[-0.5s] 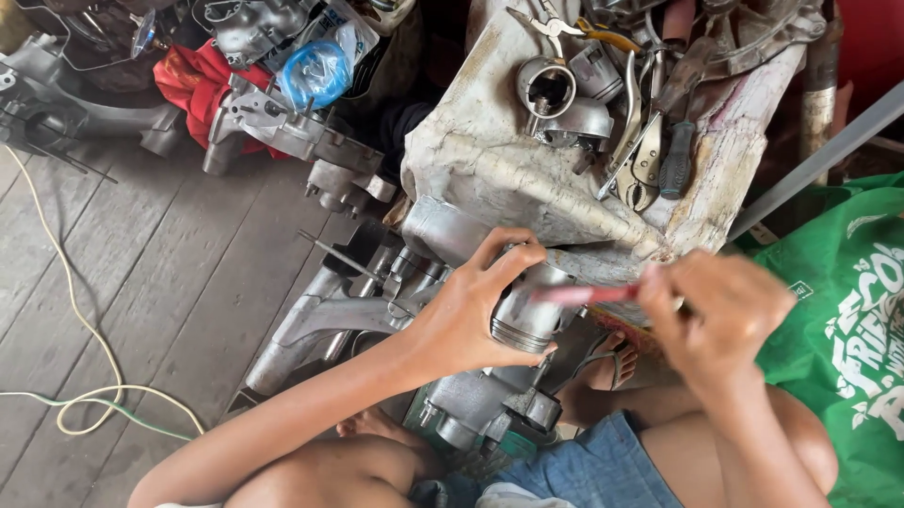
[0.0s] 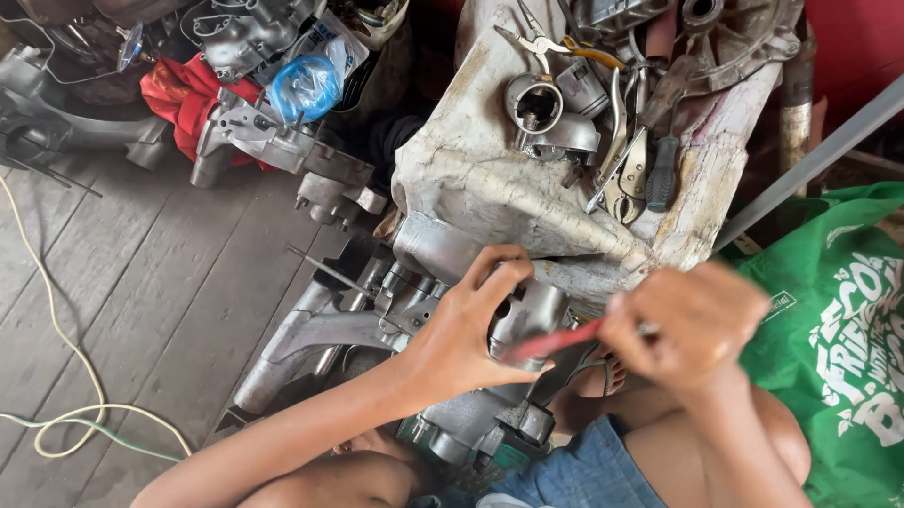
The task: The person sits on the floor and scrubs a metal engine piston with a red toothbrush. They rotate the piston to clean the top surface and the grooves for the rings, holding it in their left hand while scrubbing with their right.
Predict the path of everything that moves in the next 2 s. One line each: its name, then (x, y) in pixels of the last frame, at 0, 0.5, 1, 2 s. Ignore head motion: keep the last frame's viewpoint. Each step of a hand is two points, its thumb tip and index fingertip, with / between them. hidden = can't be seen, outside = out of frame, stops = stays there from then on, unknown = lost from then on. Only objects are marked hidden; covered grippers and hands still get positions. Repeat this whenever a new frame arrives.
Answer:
red toothbrush: (568, 339) (567, 326) (582, 308) (614, 295)
right hand: (627, 282)/(639, 315) (633, 268)/(642, 310) (647, 267)/(660, 319) (648, 263)/(677, 312)

